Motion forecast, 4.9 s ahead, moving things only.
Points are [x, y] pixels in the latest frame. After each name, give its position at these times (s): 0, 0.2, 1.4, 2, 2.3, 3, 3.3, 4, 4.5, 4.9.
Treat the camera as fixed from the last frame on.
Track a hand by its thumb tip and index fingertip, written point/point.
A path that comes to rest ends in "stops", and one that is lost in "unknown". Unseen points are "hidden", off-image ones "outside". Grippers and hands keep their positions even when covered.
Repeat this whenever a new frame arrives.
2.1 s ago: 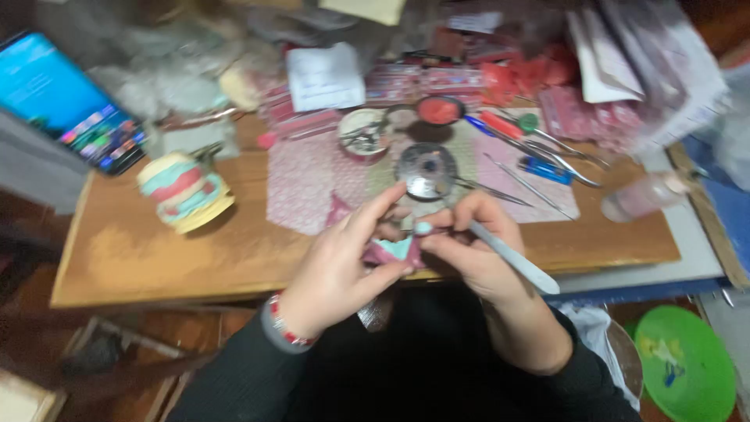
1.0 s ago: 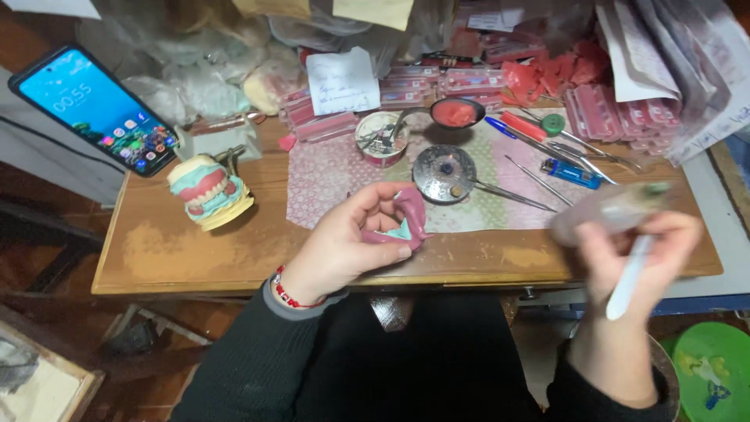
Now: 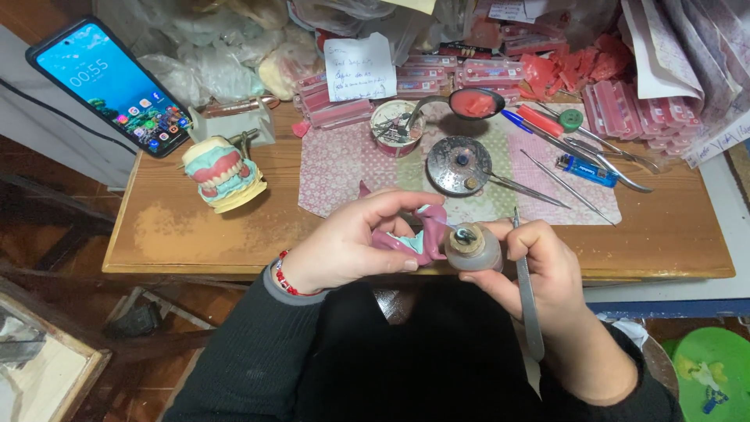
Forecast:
steel scalpel with flat handle: [525, 287] [525, 295] [593, 287] [505, 283] [492, 284] [485, 284] [491, 293] [512, 290] [521, 283] [525, 278]
translucent alcohol torch bottle: [473, 251] [475, 258] [687, 204] stops
left hand: [413, 267]/[439, 201] [411, 260]/[432, 197] [433, 233]/[443, 211] [426, 240]/[438, 217] [426, 242]/[436, 218] [421, 246]/[428, 219] stops
right hand: [472, 270]/[514, 255] [472, 278]/[515, 266] [580, 255]/[541, 255] [454, 256]/[479, 250] [444, 260]/[471, 258] [445, 262]/[469, 265] [451, 268]/[473, 270] [472, 269]/[489, 273] [476, 266]/[495, 269] [472, 259]/[491, 262]

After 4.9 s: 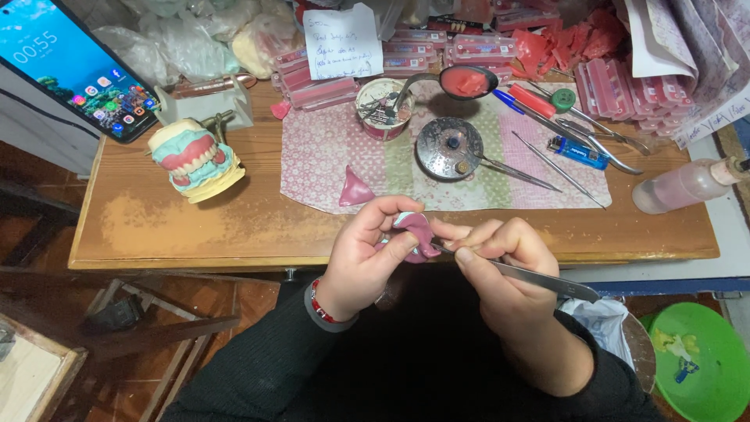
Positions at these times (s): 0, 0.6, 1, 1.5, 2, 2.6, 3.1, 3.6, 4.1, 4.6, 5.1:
light blue dental cast with pink wax plate: [414, 237] [403, 229] [400, 234] [392, 253] [374, 257] [362, 254] [347, 230] [376, 235] [386, 226] [407, 242] [413, 250]
steel scalpel with flat handle: [518, 272] [466, 247] [455, 252] [449, 261] [431, 239] [414, 239] [438, 242] [531, 229] [537, 268] [482, 275] [490, 282]
curved strip of pink wax: hidden hidden hidden hidden [386, 235] [386, 236] [409, 224] [522, 196] [544, 204] [563, 212] [563, 212]
left hand: [413, 237]/[417, 208] [406, 225]/[408, 200] [406, 230]/[407, 206] [395, 258]/[402, 236] [378, 271]/[389, 197] [370, 264]/[382, 159] [380, 246]/[348, 168] [399, 252]/[384, 180] [393, 226]/[393, 182] [389, 221]/[402, 195] [411, 270]/[414, 242]
right hand: [463, 253]/[483, 256] [420, 223]/[444, 226] [416, 224]/[449, 234] [410, 243]/[441, 248] [393, 227]/[422, 220] [378, 259]/[402, 223] [395, 236]/[429, 217] [503, 195]/[539, 205] [503, 219]/[539, 238] [428, 269]/[464, 251] [434, 265]/[471, 250]

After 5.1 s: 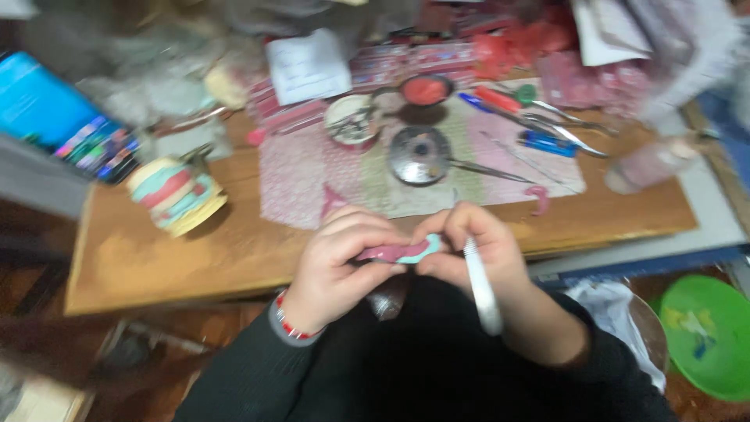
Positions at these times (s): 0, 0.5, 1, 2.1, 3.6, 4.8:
light blue dental cast with pink wax plate: [401, 251] [405, 222] [389, 209] [365, 213] [366, 243] [368, 252]
steel scalpel with flat handle: [478, 277] [680, 210] [498, 283] [677, 213] [462, 284] [464, 298]
translucent alcohol torch bottle: [650, 164] [681, 177] [459, 242] [670, 180] [657, 181] [657, 181]
left hand: [399, 270]/[398, 242] [398, 239]/[401, 212] [375, 227]/[374, 179] [372, 232]/[364, 206] [370, 254]/[372, 231] [369, 264]/[375, 243]
right hand: [424, 264]/[458, 247] [653, 186]/[715, 201] [447, 280]/[488, 247] [637, 195]/[683, 199] [403, 264]/[422, 259] [402, 277]/[426, 277]

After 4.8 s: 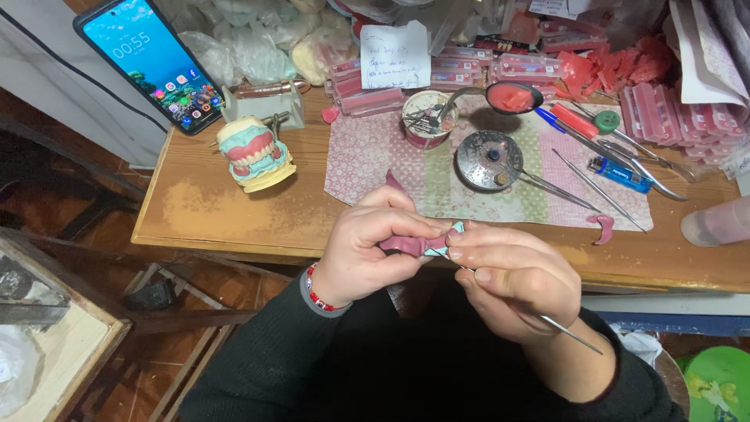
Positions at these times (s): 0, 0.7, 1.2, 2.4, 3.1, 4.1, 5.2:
light blue dental cast with pink wax plate: [422, 243] [435, 244] [449, 236] [443, 220] [440, 202] [439, 210] [449, 218]
steel scalpel with flat handle: [521, 304] [534, 287] [534, 252] [745, 310] [572, 283] [612, 278] [553, 264]
translucent alcohol torch bottle: [718, 223] [718, 223] [718, 223] [718, 223] [542, 244] [585, 231] [739, 215]
left hand: [419, 254]/[433, 234] [425, 255]/[442, 233] [445, 254]/[449, 229] [435, 241]/[447, 191] [433, 224]/[441, 160] [436, 234]/[440, 166] [448, 242]/[454, 184]
right hand: [456, 273]/[486, 276] [473, 272]/[501, 271] [488, 231]/[501, 221] outside [515, 271]/[574, 256] [555, 249]/[618, 251] [580, 260]/[530, 251]

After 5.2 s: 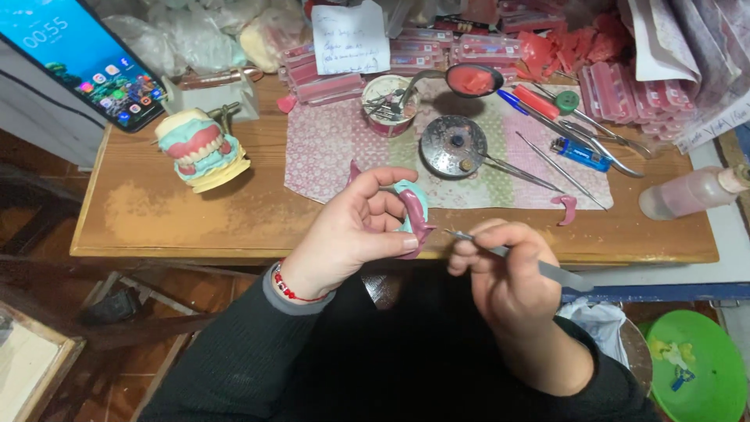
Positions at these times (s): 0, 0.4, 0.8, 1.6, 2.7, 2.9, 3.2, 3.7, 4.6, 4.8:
light blue dental cast with pink wax plate: [410, 216] [403, 214] [407, 217] [403, 224] [413, 243] [415, 243] [408, 239] [404, 236] [390, 227] [389, 230]
steel scalpel with flat handle: [516, 257] [494, 287] [490, 290] [488, 278] [495, 284] [497, 285] [547, 286] [697, 229] [483, 276] [498, 281]
translucent alcohol torch bottle: [686, 195] [686, 195] [686, 195] [686, 195] [686, 195] [686, 195] [686, 195] [697, 199] [440, 250] [458, 252]
left hand: [410, 241]/[415, 179] [409, 244]/[407, 175] [412, 250]/[410, 179] [406, 254]/[410, 186] [405, 268]/[426, 200] [406, 268]/[427, 201] [409, 259]/[410, 198] [410, 234]/[416, 192] [376, 198]/[395, 180] [391, 219]/[396, 182]
right hand: [541, 251]/[493, 245] [445, 266]/[453, 259] [445, 268]/[470, 266] [446, 272]/[467, 265] [463, 279]/[480, 273] [464, 278]/[481, 274] [500, 272]/[519, 265] [664, 202]/[721, 219] [433, 270]/[477, 258] [449, 272]/[493, 257]

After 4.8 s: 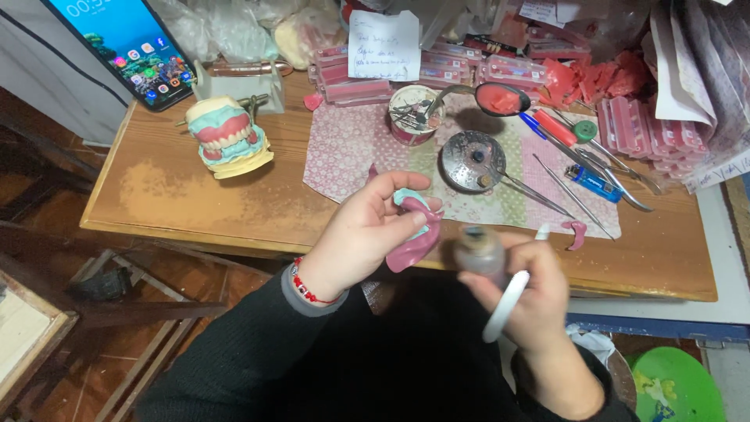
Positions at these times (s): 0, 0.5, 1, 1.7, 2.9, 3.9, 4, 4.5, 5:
light blue dental cast with pink wax plate: [415, 229] [425, 245] [432, 242] [424, 240] [422, 248] [427, 277] [425, 278] [425, 260] [418, 245]
steel scalpel with flat handle: [513, 291] [707, 270] [639, 309] [494, 299] [489, 304] [539, 300] [540, 296] [513, 287] [481, 299]
translucent alcohol torch bottle: [480, 258] [695, 236] [691, 230] stops
left hand: [419, 218]/[426, 183] [429, 239]/[436, 213] [435, 232]/[436, 209] [431, 234]/[422, 214] [429, 242]/[421, 221] [430, 275]/[434, 249] [430, 278]/[434, 254] [432, 260]/[440, 234] [431, 240]/[428, 220]
right hand: [464, 277]/[510, 267] [671, 245]/[718, 258] [669, 316]/[611, 259] [449, 258]/[480, 259] [440, 261]/[469, 269] [471, 295]/[494, 294] [474, 299]/[498, 297] [467, 257]/[484, 253] [444, 246]/[483, 268]

